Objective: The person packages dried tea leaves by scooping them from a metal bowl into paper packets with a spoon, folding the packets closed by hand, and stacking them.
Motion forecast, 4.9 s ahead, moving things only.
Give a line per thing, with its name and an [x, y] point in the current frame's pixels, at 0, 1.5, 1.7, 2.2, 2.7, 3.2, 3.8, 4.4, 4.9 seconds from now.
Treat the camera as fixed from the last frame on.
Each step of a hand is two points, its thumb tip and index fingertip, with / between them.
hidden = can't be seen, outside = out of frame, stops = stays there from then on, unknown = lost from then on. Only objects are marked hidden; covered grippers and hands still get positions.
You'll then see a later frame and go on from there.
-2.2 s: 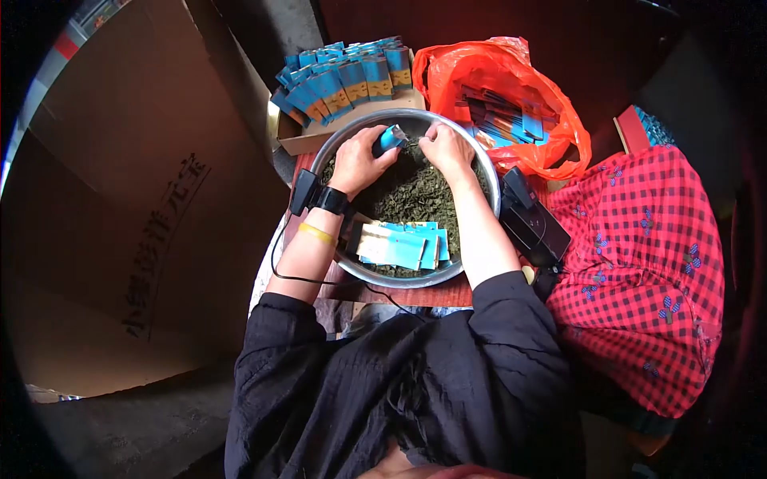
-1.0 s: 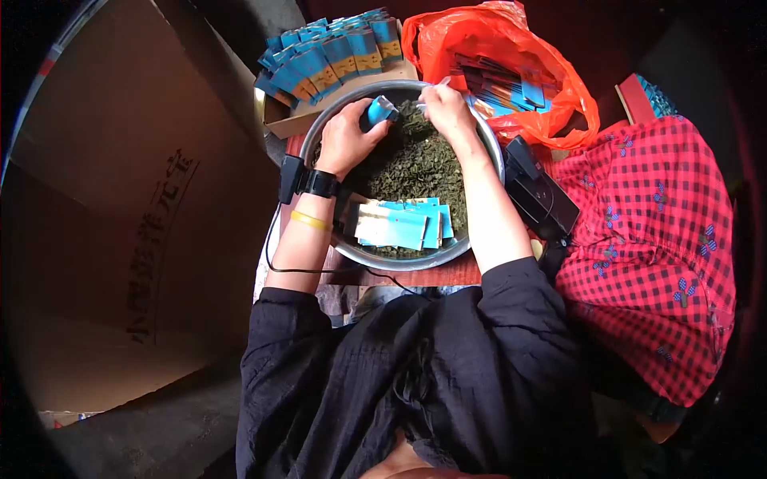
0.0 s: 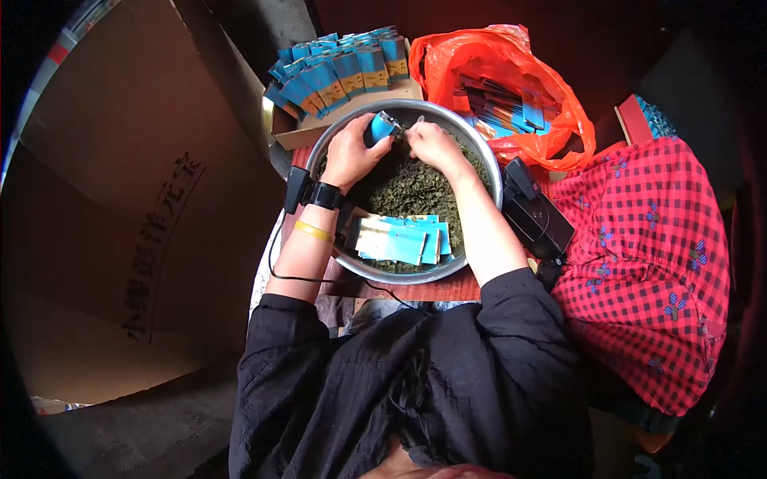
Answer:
blue and tan tea packet: [381, 127] [380, 128] [379, 128] [378, 131] [370, 121] [371, 123] [379, 130] [366, 119] [376, 120]
clear plastic spoon: [405, 132] [401, 135] [407, 137] [410, 132] [412, 126] [427, 117] [390, 120] [396, 140] [401, 156]
left hand: [390, 139]/[373, 114] [389, 142]/[372, 114] [388, 142]/[372, 113] [390, 145]/[374, 114] [384, 134]/[364, 107] [382, 137]/[364, 108] [388, 144]/[374, 112] [389, 130]/[352, 105] [388, 128]/[367, 108]
right hand: [408, 131]/[411, 137] [404, 139]/[405, 140] [414, 121]/[416, 133] [389, 119]/[392, 117] [414, 116]/[418, 116] [431, 100]/[427, 109] [393, 115]/[396, 114] [385, 147]/[382, 113] [388, 128]/[388, 121]

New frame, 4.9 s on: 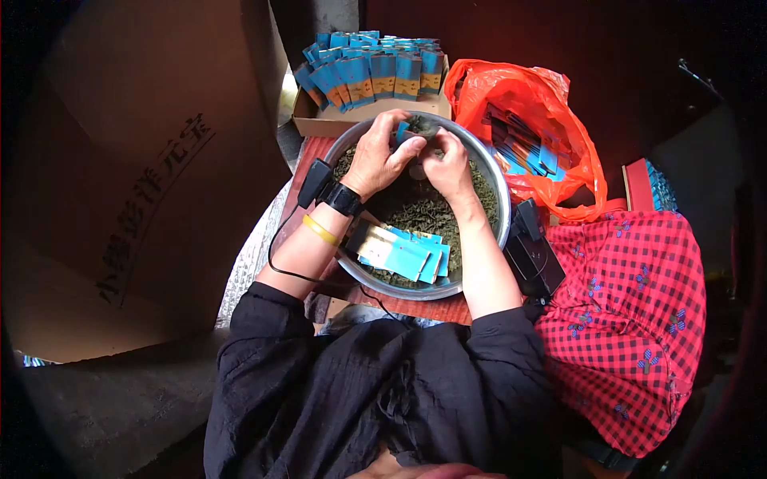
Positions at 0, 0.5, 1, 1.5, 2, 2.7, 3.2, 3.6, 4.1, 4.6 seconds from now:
blue and tan tea packet: [410, 132] [430, 131] [428, 149] [428, 138] [436, 138] [415, 155] [434, 140] [424, 151] [426, 75] [432, 79]
left hand: [422, 143]/[404, 118] [419, 142]/[413, 121] [420, 148]/[417, 145] [415, 140]/[414, 136] [414, 135]/[405, 115] [410, 133]/[401, 139] [419, 139]/[412, 134] [413, 139]/[410, 138] [416, 67]/[415, 67] [418, 69]/[416, 69]
right hand: [419, 142]/[420, 135] [436, 145]/[435, 125] [430, 139]/[429, 127] [426, 141]/[431, 122] [440, 132]/[447, 126] [424, 138]/[427, 135] [451, 124]/[452, 125] [433, 133]/[434, 129] [413, 149]/[414, 130] [418, 149]/[416, 134]

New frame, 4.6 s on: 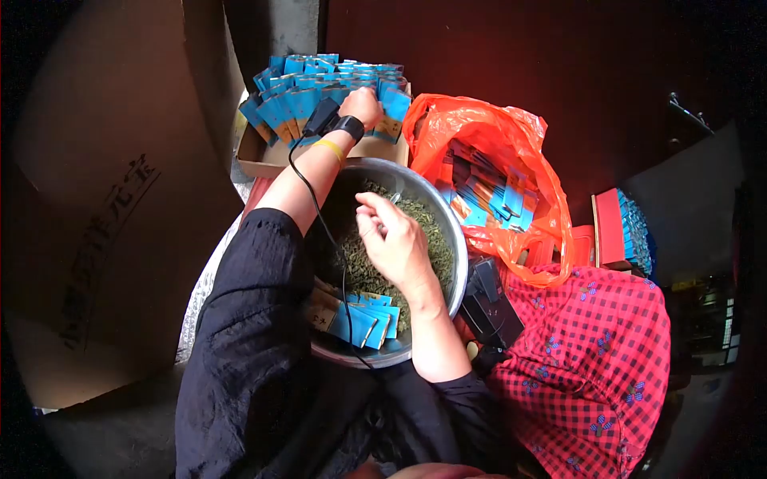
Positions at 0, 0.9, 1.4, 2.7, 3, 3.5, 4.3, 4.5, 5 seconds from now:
blue and tan tea packet: [343, 320] [352, 319] [355, 295] [367, 199] [365, 201] [359, 197] [363, 207] [366, 210] [365, 195]
clear plastic spoon: [394, 200] [376, 223] [382, 221] hidden hidden [378, 230] stops
left hand: [376, 102]/[375, 100] [348, 339]/[364, 305] [357, 314]/[379, 278] [379, 223]/[367, 166] [380, 228]/[366, 170] [374, 224]/[359, 168] [370, 231]/[367, 194] [372, 234]/[374, 197] [366, 210]/[362, 180]
right hand: [364, 216]/[364, 197] [383, 211]/[395, 198] [381, 206]/[384, 198] [388, 190]/[376, 194] [383, 191]/[374, 194] [378, 193]/[368, 189] [376, 202]/[377, 197] [375, 200]/[379, 196] [390, 205]/[392, 200]

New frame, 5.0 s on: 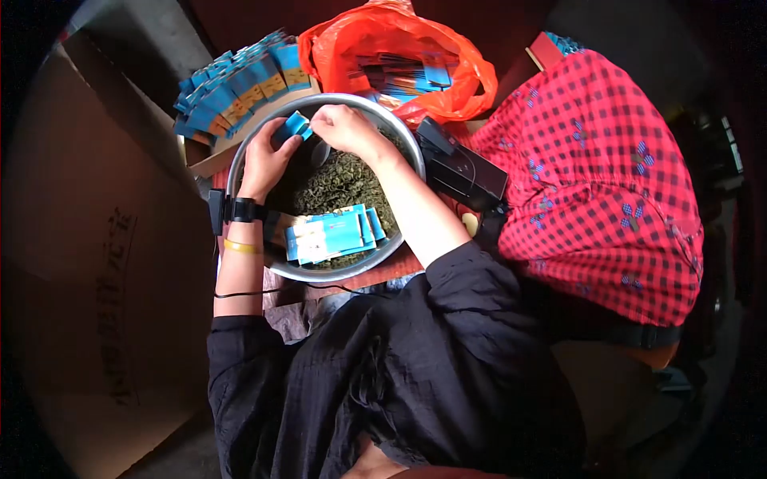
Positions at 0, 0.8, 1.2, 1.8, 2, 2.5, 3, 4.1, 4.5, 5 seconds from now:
blue and tan tea packet: [292, 128] [286, 133] [286, 130] [288, 128] [289, 129] [290, 129] [281, 128] [281, 133] stops
clear plastic spoon: [321, 152] [321, 152] [321, 152] [321, 152] [321, 152] [320, 141] [304, 115] [318, 108] [306, 111] [317, 110]
black electronic device: [464, 169] [445, 159] [443, 162] [449, 166] [440, 175] [469, 174] stops
left hand: [297, 138]/[284, 119] [288, 142]/[275, 129] [288, 141]/[274, 129] [289, 139]/[275, 127] [290, 139]/[275, 128] [290, 142]/[276, 129] [282, 140]/[268, 129] [291, 143]/[273, 125] [297, 147]/[274, 121] [295, 146]/[272, 117]
right hand: [314, 123]/[317, 121] [455, 173]/[454, 130] [457, 175]/[451, 132] [444, 172]/[454, 137] [417, 139]/[419, 116] [337, 139]/[334, 135] [304, 109]/[305, 109] [325, 82]/[322, 94] [316, 85]/[309, 97] [326, 81]/[324, 89]

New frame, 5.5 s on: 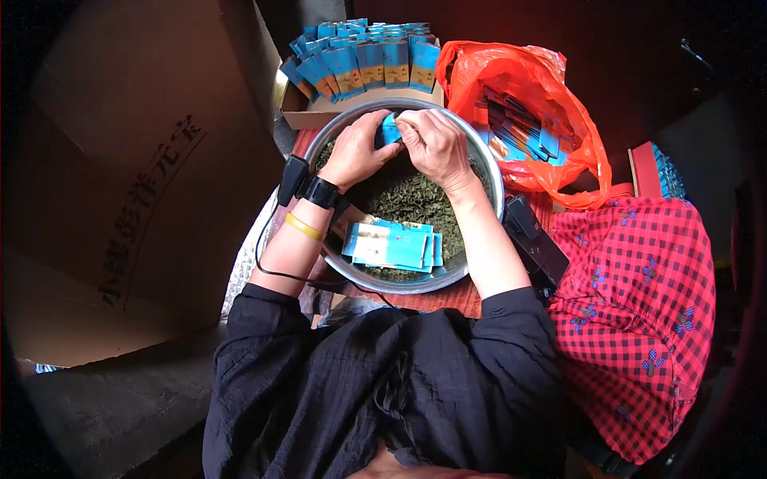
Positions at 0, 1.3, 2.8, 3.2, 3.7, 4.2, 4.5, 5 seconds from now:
blue and tan tea packet: [387, 131] [390, 129] [392, 133] [385, 124] [384, 123] [388, 127] [390, 129] [378, 118]
clear plastic spoon: hidden hidden hidden [423, 120] [418, 119] [412, 118] [413, 132] [414, 155]
left hand: [400, 145]/[388, 109] [397, 146]/[388, 113] [398, 148]/[390, 113] [393, 140]/[383, 114] [395, 138]/[380, 107] [399, 144]/[384, 109] [399, 145]/[386, 110] [401, 133]/[375, 97]
right hand: [402, 123]/[406, 120] [414, 117]/[416, 117] [409, 123]/[413, 124] [445, 114]/[443, 112] [416, 130]/[417, 133] [429, 114]/[428, 112] [411, 120]/[413, 116] [421, 138]/[418, 112]

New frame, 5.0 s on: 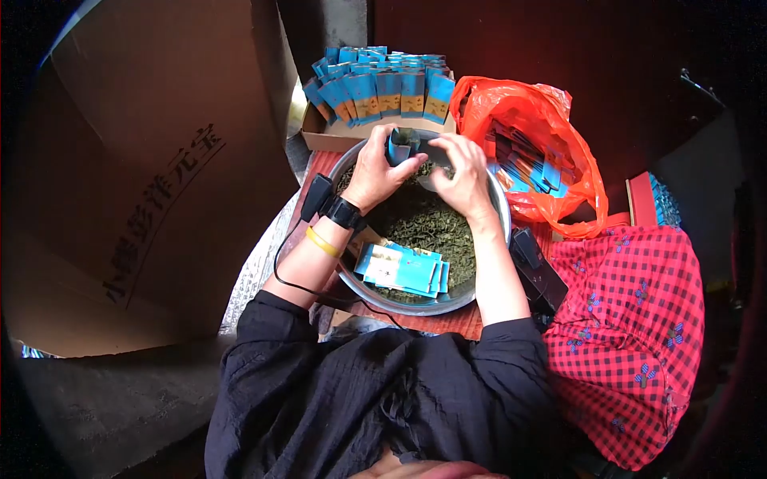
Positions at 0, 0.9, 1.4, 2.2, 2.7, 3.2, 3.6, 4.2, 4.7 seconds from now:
blue and tan tea packet: [400, 146] [442, 155] [428, 154] [426, 168] [430, 169] [426, 168] [437, 159] [425, 128] [427, 96]
left hand: [421, 162]/[398, 126] [421, 165]/[417, 141] [416, 158]/[414, 148] [417, 160]/[414, 157] [416, 163]/[415, 156] [468, 231]/[498, 223] [416, 158]/[413, 139] [414, 122]/[414, 122] [421, 88]/[420, 89]
right hand: [438, 168]/[437, 143] [434, 168]/[440, 147] [424, 166]/[431, 153] [439, 152]/[437, 150] [433, 158]/[426, 143] [431, 155]/[433, 145] [448, 149]/[439, 137] [426, 151]/[430, 140] [441, 154]/[437, 147]

